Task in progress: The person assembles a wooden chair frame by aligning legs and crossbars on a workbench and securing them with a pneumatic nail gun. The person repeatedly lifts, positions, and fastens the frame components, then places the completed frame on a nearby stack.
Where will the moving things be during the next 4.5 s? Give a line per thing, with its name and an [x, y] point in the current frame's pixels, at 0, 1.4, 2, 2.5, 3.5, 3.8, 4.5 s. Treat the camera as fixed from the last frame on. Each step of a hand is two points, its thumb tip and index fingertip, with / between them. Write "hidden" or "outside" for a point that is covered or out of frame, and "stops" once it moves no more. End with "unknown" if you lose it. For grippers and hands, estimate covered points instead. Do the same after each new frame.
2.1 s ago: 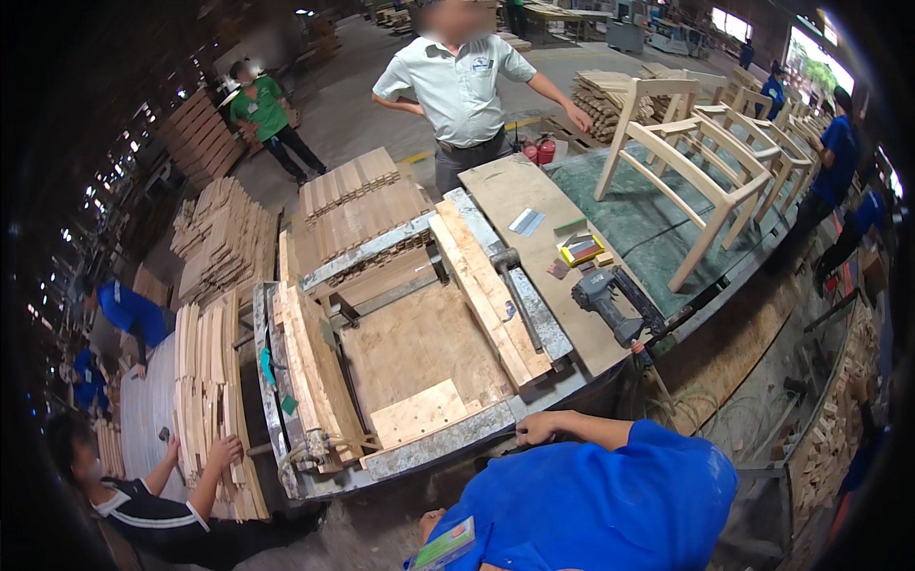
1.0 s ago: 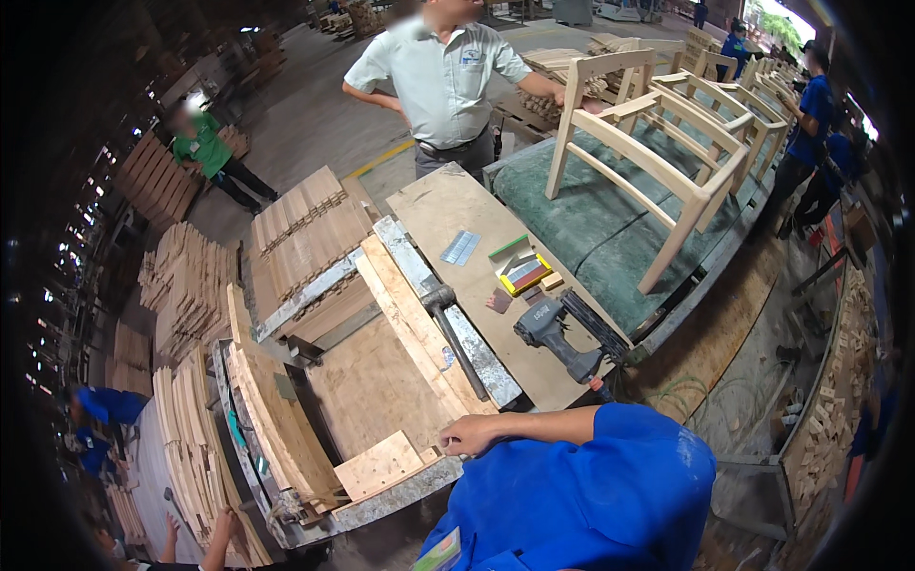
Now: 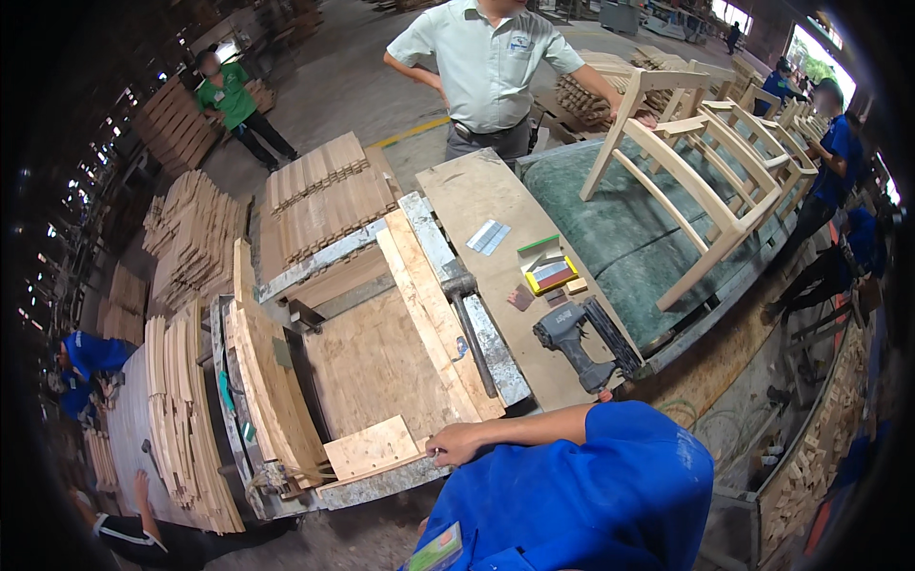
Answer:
left hand: [432, 494]/[432, 498] [434, 533]/[446, 539] [363, 525]/[366, 530] [370, 499]/[369, 503] [390, 480]/[388, 486] [386, 481]/[385, 487] [381, 483]/[380, 490]
right hand: [435, 468]/[432, 457] [445, 451]/[446, 443] [437, 454]/[444, 449] [449, 457]/[457, 442] [470, 411]/[474, 407] [459, 421]/[464, 415] [447, 416]/[455, 413]

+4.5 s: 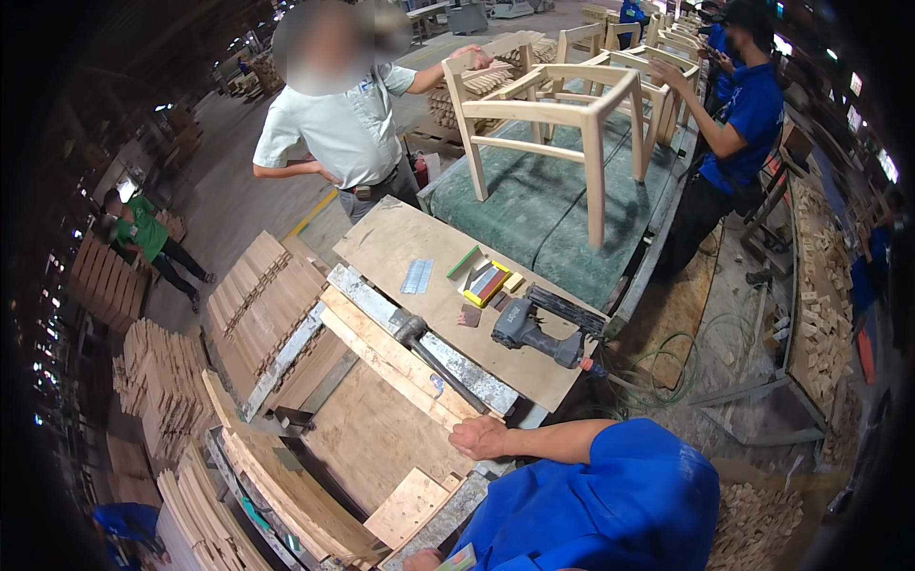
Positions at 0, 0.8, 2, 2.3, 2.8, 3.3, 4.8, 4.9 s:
left hand: [432, 535]/[434, 541] [432, 543]/[434, 549] [432, 549]/[434, 556] [437, 554]/[439, 562] stops

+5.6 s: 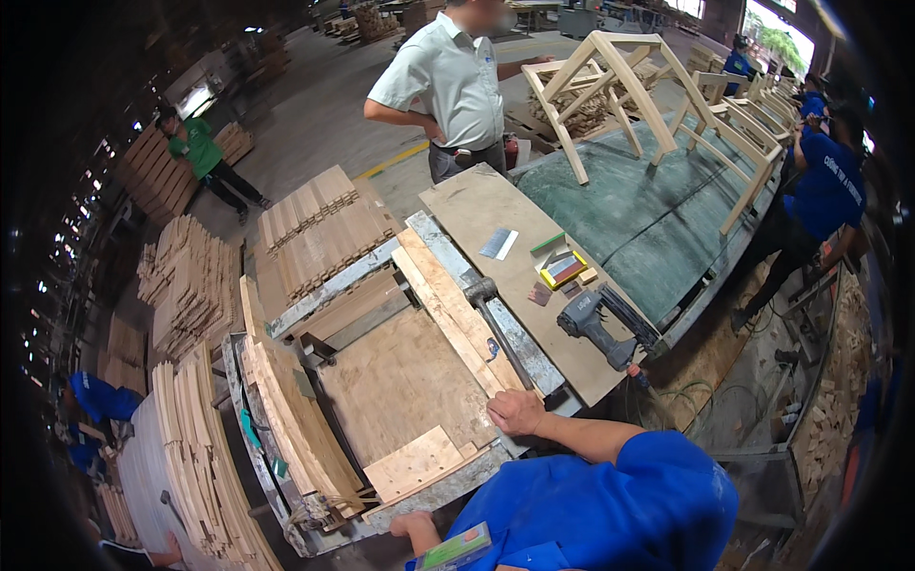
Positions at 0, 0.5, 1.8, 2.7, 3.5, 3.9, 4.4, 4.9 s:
left hand: [422, 519]/[417, 527] [415, 511]/[424, 510] [417, 513]/[427, 520] [412, 551]/[424, 551] outside outside outside outside
right hand: [490, 412]/[496, 411] [493, 409]/[498, 407] [489, 404]/[494, 401] [468, 440]/[477, 435] stops

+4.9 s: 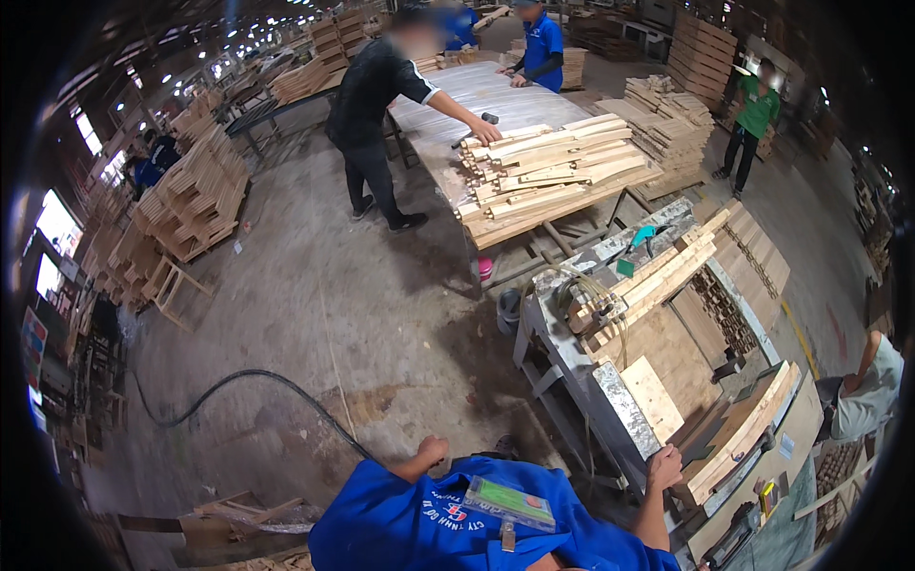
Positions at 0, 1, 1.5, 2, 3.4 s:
left hand: [448, 437]/[447, 448] [455, 425]/[454, 437] [465, 419]/[462, 433] [467, 421]/[468, 429] [486, 415]/[480, 419]

